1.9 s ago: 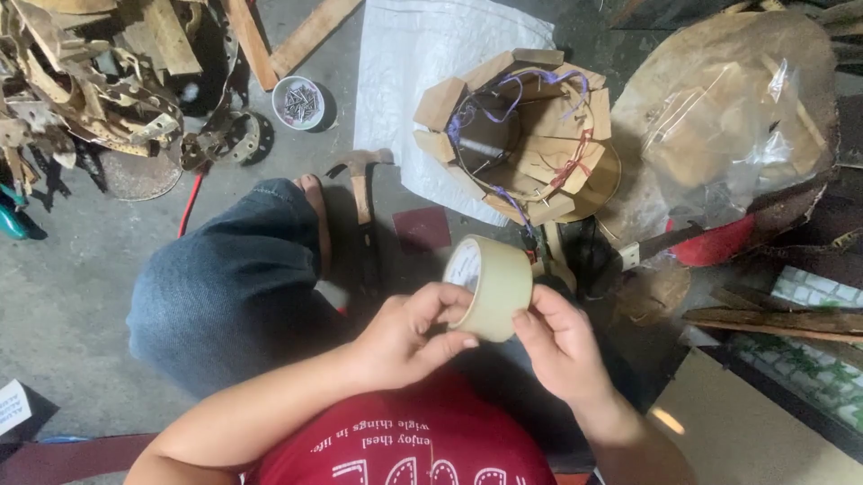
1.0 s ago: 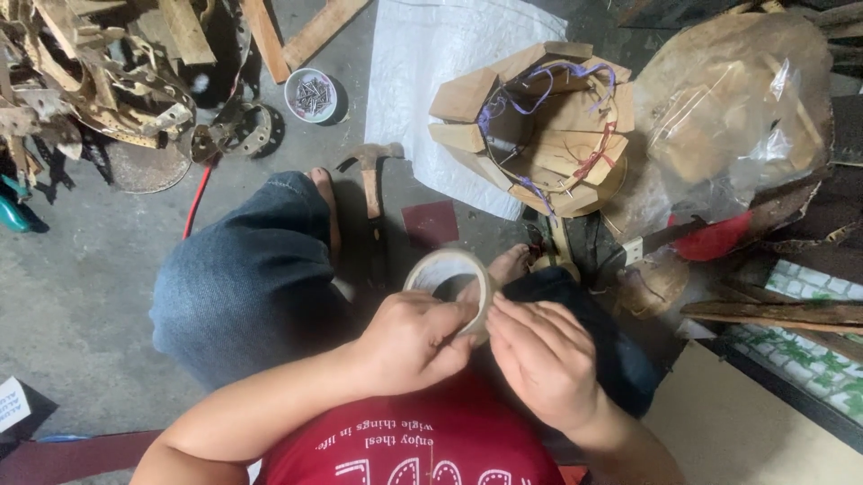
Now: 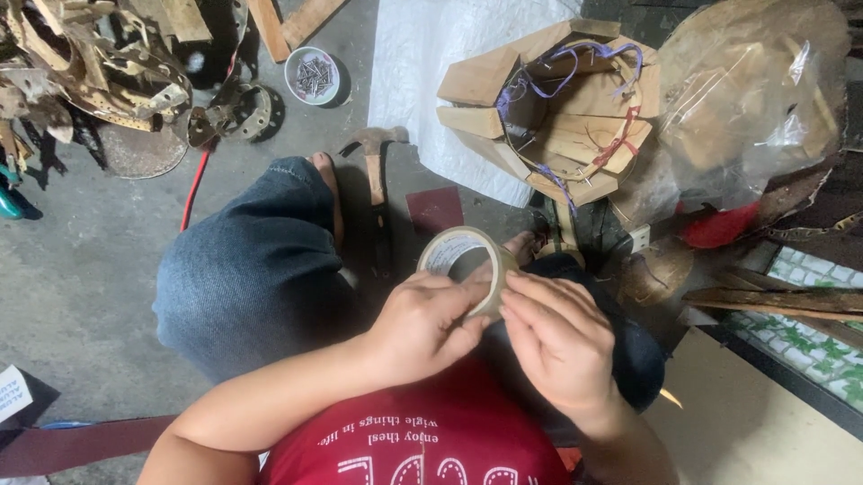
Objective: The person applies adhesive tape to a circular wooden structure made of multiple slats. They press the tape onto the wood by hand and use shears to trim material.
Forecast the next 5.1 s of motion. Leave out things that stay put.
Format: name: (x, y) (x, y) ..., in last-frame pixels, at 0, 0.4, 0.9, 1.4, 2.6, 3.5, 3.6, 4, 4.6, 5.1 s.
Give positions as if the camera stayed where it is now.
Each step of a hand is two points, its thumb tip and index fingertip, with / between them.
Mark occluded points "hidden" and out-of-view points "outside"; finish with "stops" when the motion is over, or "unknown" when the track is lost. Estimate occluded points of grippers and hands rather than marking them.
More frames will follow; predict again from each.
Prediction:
roll of clear packing tape: (465, 271) (461, 273) (477, 288) (480, 279) (500, 332) (436, 229) (437, 230) (445, 237) (414, 241) (421, 259)
left hand: (485, 317)/(496, 294) (479, 315)/(493, 276) (478, 323)/(487, 301) (474, 323)/(484, 309) (471, 346)/(454, 350) (379, 237)/(416, 203) (406, 262)/(426, 212) (423, 283)/(435, 233) (392, 280)/(390, 229) (378, 286)/(394, 246)
right hand: (508, 303)/(504, 294) (501, 291)/(500, 296) (553, 284)/(538, 284) (617, 291)/(586, 271) (669, 299)/(674, 291) (620, 280)/(635, 252) (628, 286)/(637, 254) (637, 292)/(645, 275) (440, 284)/(469, 214) (422, 275)/(495, 212)

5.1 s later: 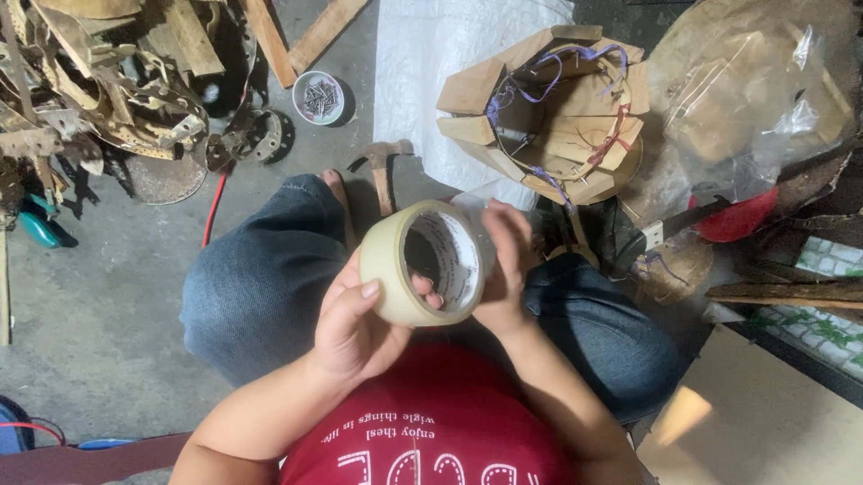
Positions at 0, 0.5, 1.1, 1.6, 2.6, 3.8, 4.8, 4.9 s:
roll of clear packing tape: (423, 263) (407, 260) (380, 261) (372, 260) (314, 206) (343, 141) (346, 117) (356, 106)
left hand: (380, 289)/(393, 251) (337, 279)/(376, 250) (300, 255)/(339, 245) (298, 259)/(329, 249) (233, 207)/(269, 179) (308, 175)/(313, 105) (306, 154)/(314, 84) (316, 136)/(338, 63)
right hand: (428, 280)/(494, 214) (462, 253)/(466, 244) (536, 296)/(528, 289) (557, 307)/(554, 301) (576, 366)/(569, 360) (618, 232)/(605, 233) (614, 199)/(612, 202) (614, 195)/(612, 197)

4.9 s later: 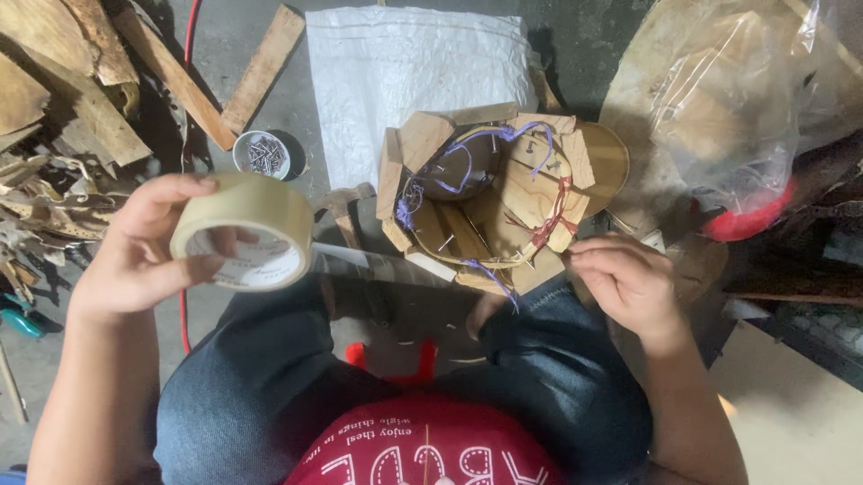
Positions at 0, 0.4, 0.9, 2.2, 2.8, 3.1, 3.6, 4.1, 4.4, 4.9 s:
roll of clear packing tape: (243, 232) (245, 215) (252, 192) (257, 189) (258, 189) (259, 187) (258, 188) (240, 196) (238, 188) (244, 184)
left hand: (211, 264)/(209, 192) (216, 242)/(210, 180) (217, 210)/(207, 144) (230, 208)/(220, 144) (231, 212)/(222, 146) (232, 212)/(219, 144) (236, 212)/(221, 145) (228, 222)/(210, 157) (230, 209)/(205, 144) (226, 211)/(208, 144)
right hand: (577, 260)/(574, 264) (576, 248)/(578, 242) (577, 242)/(579, 236) (540, 377)/(554, 317) (446, 322)/(482, 257) (452, 315)/(480, 257) (449, 315)/(480, 254) (401, 307)/(445, 227) (404, 273)/(434, 199) (398, 278)/(437, 210)

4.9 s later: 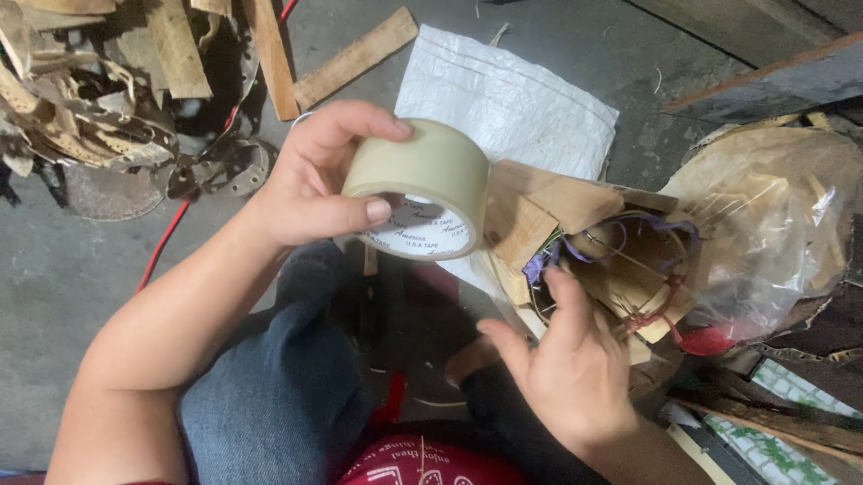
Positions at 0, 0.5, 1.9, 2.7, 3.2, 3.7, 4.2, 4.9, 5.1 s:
roll of clear packing tape: (417, 190) (419, 185) (495, 148) (505, 147) (515, 140) (557, 105) (583, 105) (628, 101) (627, 104)
left hand: (384, 211)/(398, 136) (395, 201)/(410, 133) (497, 130)/(517, 73) (509, 129)/(530, 69) (518, 120)/(539, 54) (550, 65)/(550, 16) (576, 56)/(572, 1) (610, 50)/(601, 12) (602, 56)/(594, 26)
right hand: (482, 323)/(558, 271) (482, 286)/(530, 233) (495, 284)/(520, 243) (484, 296)/(542, 243) (482, 298)/(536, 244) (483, 297)/(534, 250) stops

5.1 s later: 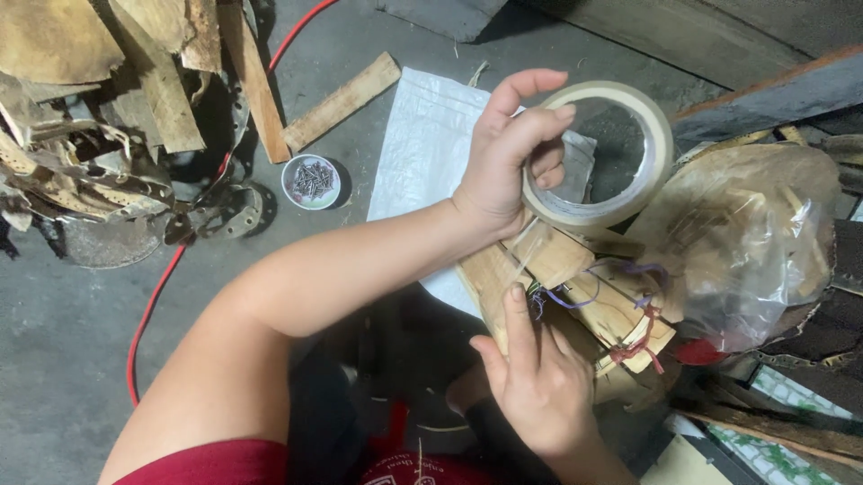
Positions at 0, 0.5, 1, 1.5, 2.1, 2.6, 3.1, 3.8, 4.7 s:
roll of clear packing tape: (595, 155) (527, 137) (585, 154) (586, 156) (575, 151) (588, 151) (594, 151) (603, 155) (590, 153)
left hand: (568, 113)/(560, 85) (493, 103)/(483, 78) (553, 118)/(550, 97) (548, 120)/(550, 97) (538, 120)/(533, 97) (550, 121)/(541, 96) (599, 294)/(559, 249) (547, 293)/(532, 257) (561, 273)/(538, 293)
right hand: (474, 337)/(518, 292) (475, 337)/(518, 289) (477, 343)/(552, 299) (470, 345)/(545, 296) (468, 392)/(530, 305) (584, 182)/(659, 52) (621, 130)/(617, 69) (638, 125)/(621, 75) (626, 118)/(613, 67)

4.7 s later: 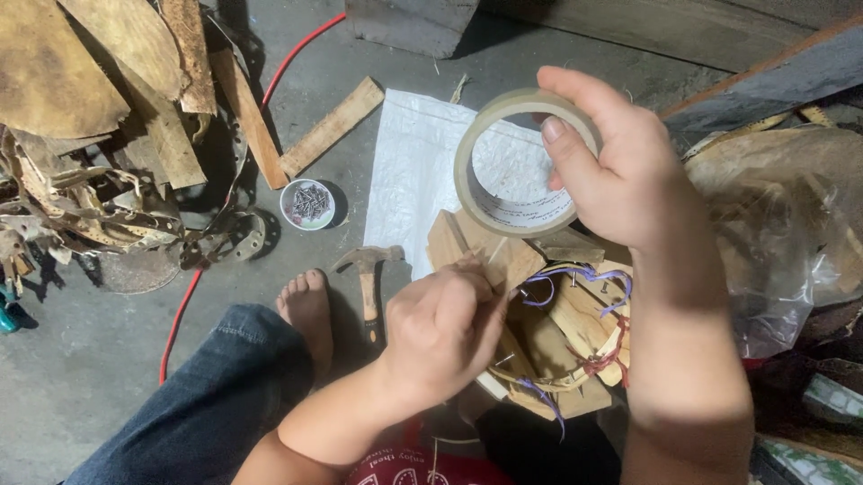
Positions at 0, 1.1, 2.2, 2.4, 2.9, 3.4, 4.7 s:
roll of clear packing tape: (527, 163) (544, 173) (619, 177) (621, 179) (619, 183) (637, 193) (640, 209)
left hand: (501, 284)/(476, 305) (501, 283)/(499, 257) (488, 295)/(526, 249) (508, 303)/(528, 253) (549, 271)/(548, 245) (538, 271)/(558, 238) (575, 316)/(571, 245)
right hand: (553, 128)/(542, 78) (571, 141)/(558, 98) (641, 142)/(626, 106) (639, 143)/(628, 105) (641, 146)/(624, 109) (655, 157)/(642, 119) (655, 174)/(635, 142)

